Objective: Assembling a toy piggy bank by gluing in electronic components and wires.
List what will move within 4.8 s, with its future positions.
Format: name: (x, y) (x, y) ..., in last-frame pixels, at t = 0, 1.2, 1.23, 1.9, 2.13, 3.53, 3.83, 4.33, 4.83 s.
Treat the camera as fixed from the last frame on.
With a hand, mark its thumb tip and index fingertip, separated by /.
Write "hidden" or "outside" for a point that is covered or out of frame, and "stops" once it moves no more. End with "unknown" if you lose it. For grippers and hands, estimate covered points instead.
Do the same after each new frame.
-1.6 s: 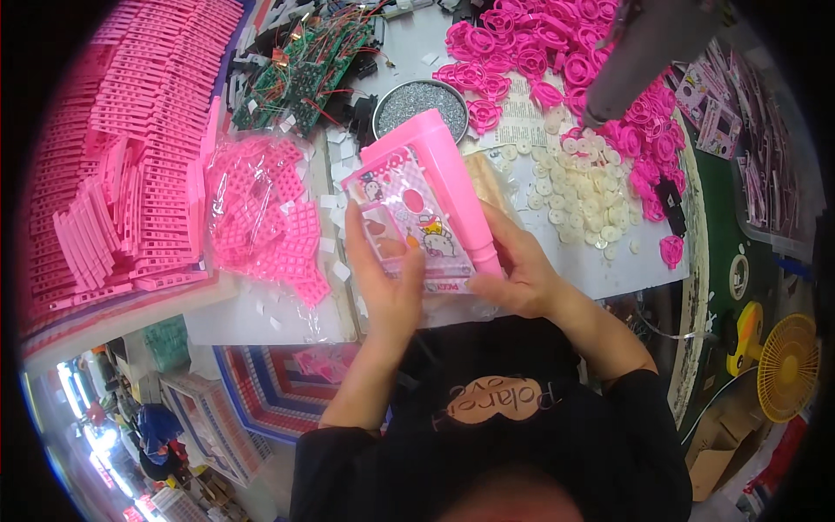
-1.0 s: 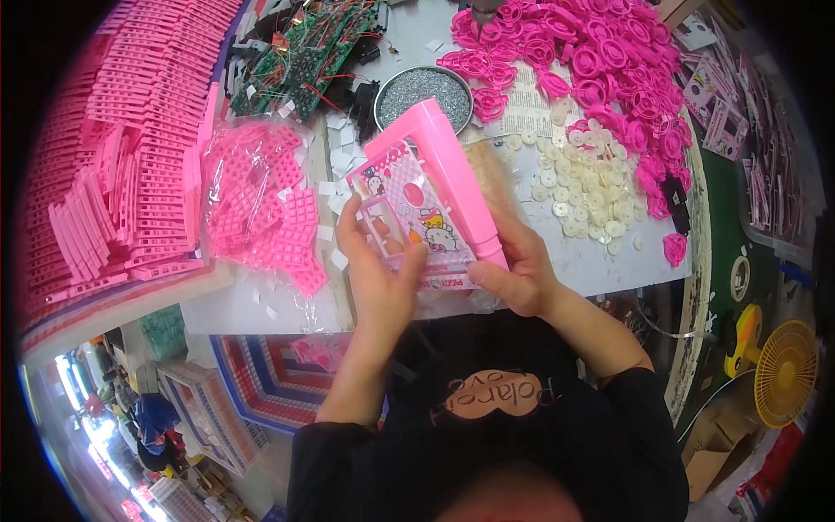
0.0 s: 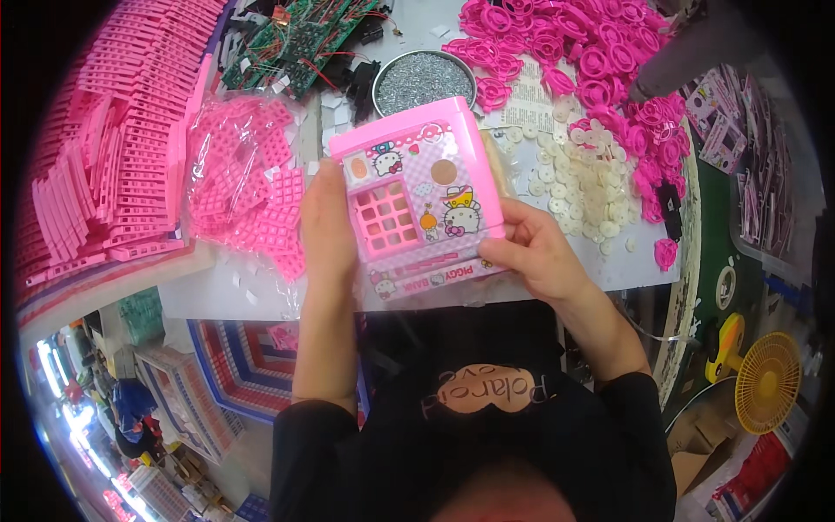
pink piggy bank front panel: (417, 198) (429, 210) (431, 211) (430, 200) (441, 193) (445, 199) stops
small white plastic disc: hidden hidden hidden hidden hidden hidden hidden (468, 166) (475, 209)
left hand: (337, 163)/(364, 161) (332, 146)/(378, 153) (335, 147)/(378, 155) (352, 206)/(380, 212) (363, 202)/(371, 191) (445, 255)/(457, 222) (446, 250)/(456, 220) (466, 185)/(456, 190) (452, 234)/(451, 209)
right hand: (479, 248)/(458, 206) (478, 261)/(464, 229) (477, 266)/(464, 234) (478, 247)/(464, 215) (491, 207)/(476, 179) (516, 215)/(500, 176) (523, 132)/(513, 121) (475, 176)/(476, 158) (482, 201)/(483, 191)

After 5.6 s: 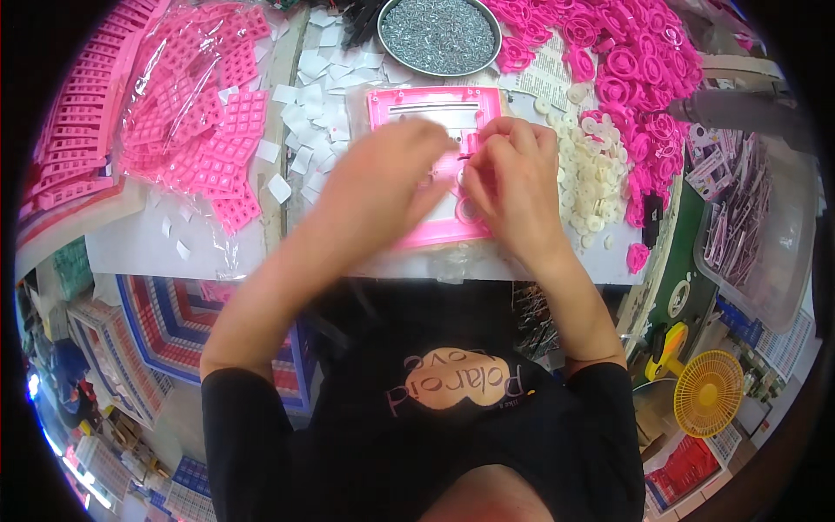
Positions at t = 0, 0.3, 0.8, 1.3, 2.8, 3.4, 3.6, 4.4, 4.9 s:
gray electric screwdriver: (744, 111) (744, 111) (736, 129) (727, 146) (599, 171) (708, 101) (715, 77) stops
pink button keypad: hidden hidden hidden hidden hidden (250, 100) (299, 130) (417, 218) (411, 162)
left hand: (440, 169)/(445, 138) (436, 39)/(422, 39) (444, 49)/(429, 50) (475, 106)/(465, 101) (452, 215)/(458, 196) (242, 107)/(234, 101) (291, 125)/(284, 103) (373, 184)/(370, 167) (360, 182)/(367, 167)
right hand: (476, 170)/(481, 156) (488, 165)/(502, 151) unknown

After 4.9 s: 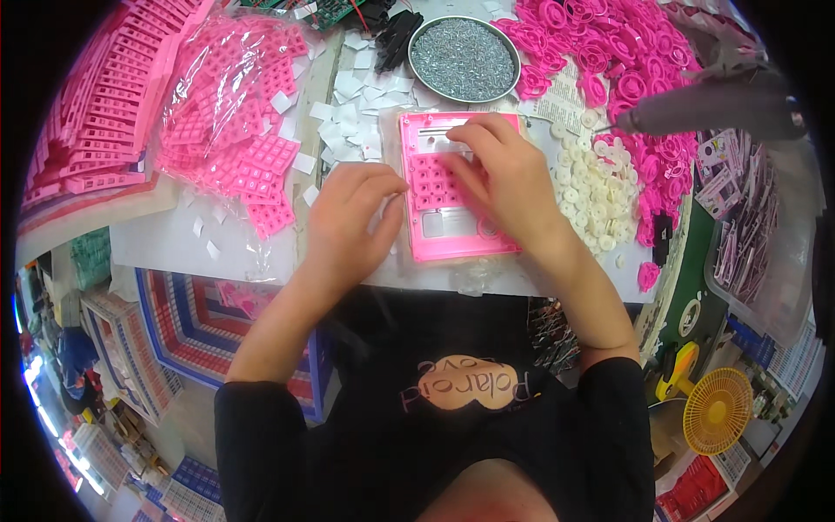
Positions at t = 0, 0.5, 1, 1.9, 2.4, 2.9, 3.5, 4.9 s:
brown circuit board with wires: hidden hidden outside (417, 114) (368, 155) (369, 154) (388, 179) (380, 170)
left hand: (390, 197)/(398, 183) outside/(304, 3) outside (364, 155)/(350, 118) (360, 150)/(379, 130) (353, 150)/(377, 135) (377, 174)/(393, 151) (370, 164)/(397, 153)
right hand: (447, 164)/(452, 143) (429, 277)/(420, 187) (433, 273)/(416, 189) (479, 121)/(473, 112) (531, 114)/(482, 103) (536, 129)/(502, 133) (503, 115)/(473, 127) (585, 276)/(569, 271)

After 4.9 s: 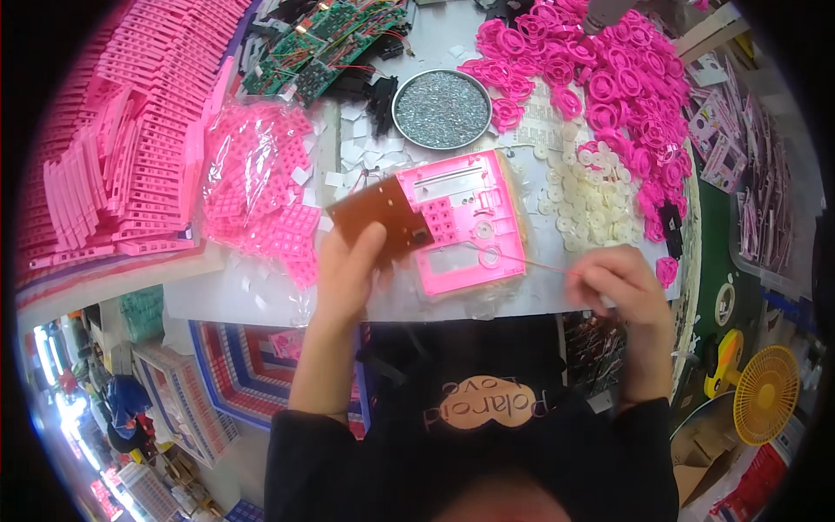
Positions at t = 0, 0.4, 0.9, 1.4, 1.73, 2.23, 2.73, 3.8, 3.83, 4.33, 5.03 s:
gray electric screwdriver: (608, 10) (608, 10) (608, 10) (608, 10) (608, 10) (608, 10) (608, 10) (608, 10) (608, 10) (608, 10) (585, 184)
brown circuit board with wires: (380, 223) (462, 280) (465, 310) (457, 224) (443, 222) (435, 217) stops
left hand: (368, 220)/(392, 207) (462, 293)/(482, 274) (458, 327)/(467, 304) (449, 319)/(461, 287) (430, 329)/(426, 299) (450, 289)/(440, 243) (425, 277)/(428, 248) (420, 108)/(408, 115) (422, 128)/(415, 136) (439, 241)/(438, 238) (442, 244)/(441, 240)
right hand: (581, 282)/(567, 281) (549, 292)/(539, 263) (474, 337)/(443, 274) (466, 220)/(450, 204) (445, 214)/(438, 193) (458, 251)/(435, 220) (455, 256)/(437, 227) (455, 256)/(438, 226) (454, 256)/(441, 226) (669, 35)/(661, 3) (460, 213)/(452, 188)

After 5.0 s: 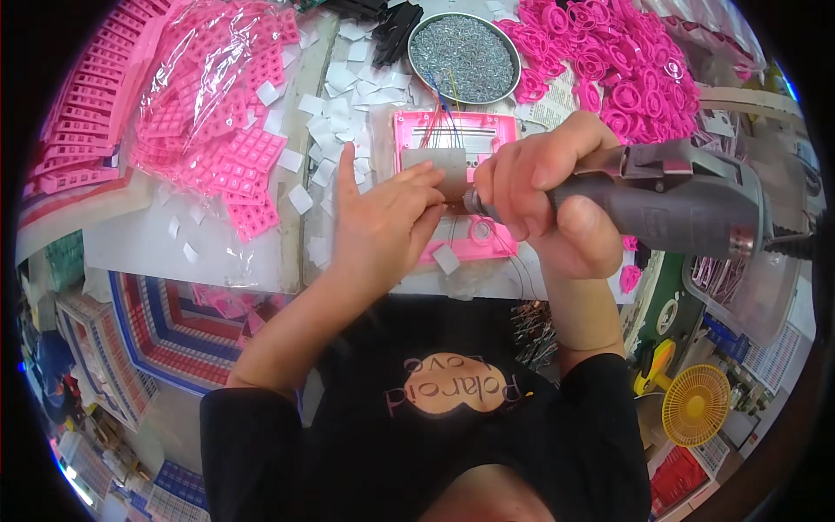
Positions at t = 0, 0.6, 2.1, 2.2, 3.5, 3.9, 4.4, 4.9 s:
gray electric screwdriver: (646, 206) (631, 160) (703, 153) (708, 159) (649, 223) (606, 210) (582, 224) (635, 266)
left hand: (433, 208)/(434, 204) (438, 216)/(441, 202) (485, 55)/(470, 57) (487, 82)/(474, 80) (400, 237)/(396, 232) (400, 236)/(386, 238) (412, 239)/(411, 235) (424, 243)/(417, 238)
right hand: (574, 211)/(545, 168) (511, 142)/(526, 121) (603, 130)/(616, 88) (609, 139)/(623, 97) (512, 222)/(543, 171) (455, 208)/(483, 174) (440, 227)/(468, 192) (498, 301)/(527, 222)

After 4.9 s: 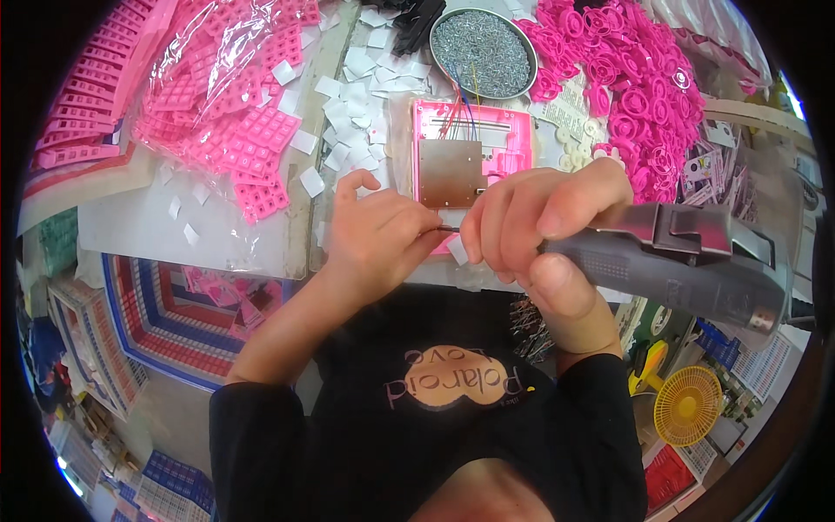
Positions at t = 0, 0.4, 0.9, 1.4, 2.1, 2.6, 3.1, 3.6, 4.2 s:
gray electric screwdriver: (652, 258) (631, 158) (582, 143) (704, 111) hidden hidden (596, 75) (596, 75) hidden
left hand: (435, 232)/(430, 226) (388, 183)/(374, 195) (378, 152)/(364, 164) (484, 79)/(478, 61) (438, 224)/(442, 216) (438, 217)/(441, 209) (430, 215)/(435, 208) stops
right hand: (538, 283)/(563, 210) (472, 151)/(503, 113) (416, 141)/(439, 113) (611, 106)/(655, 53) (484, 217)/(486, 208) (471, 208)/(469, 201) (462, 212)/(464, 205) stops

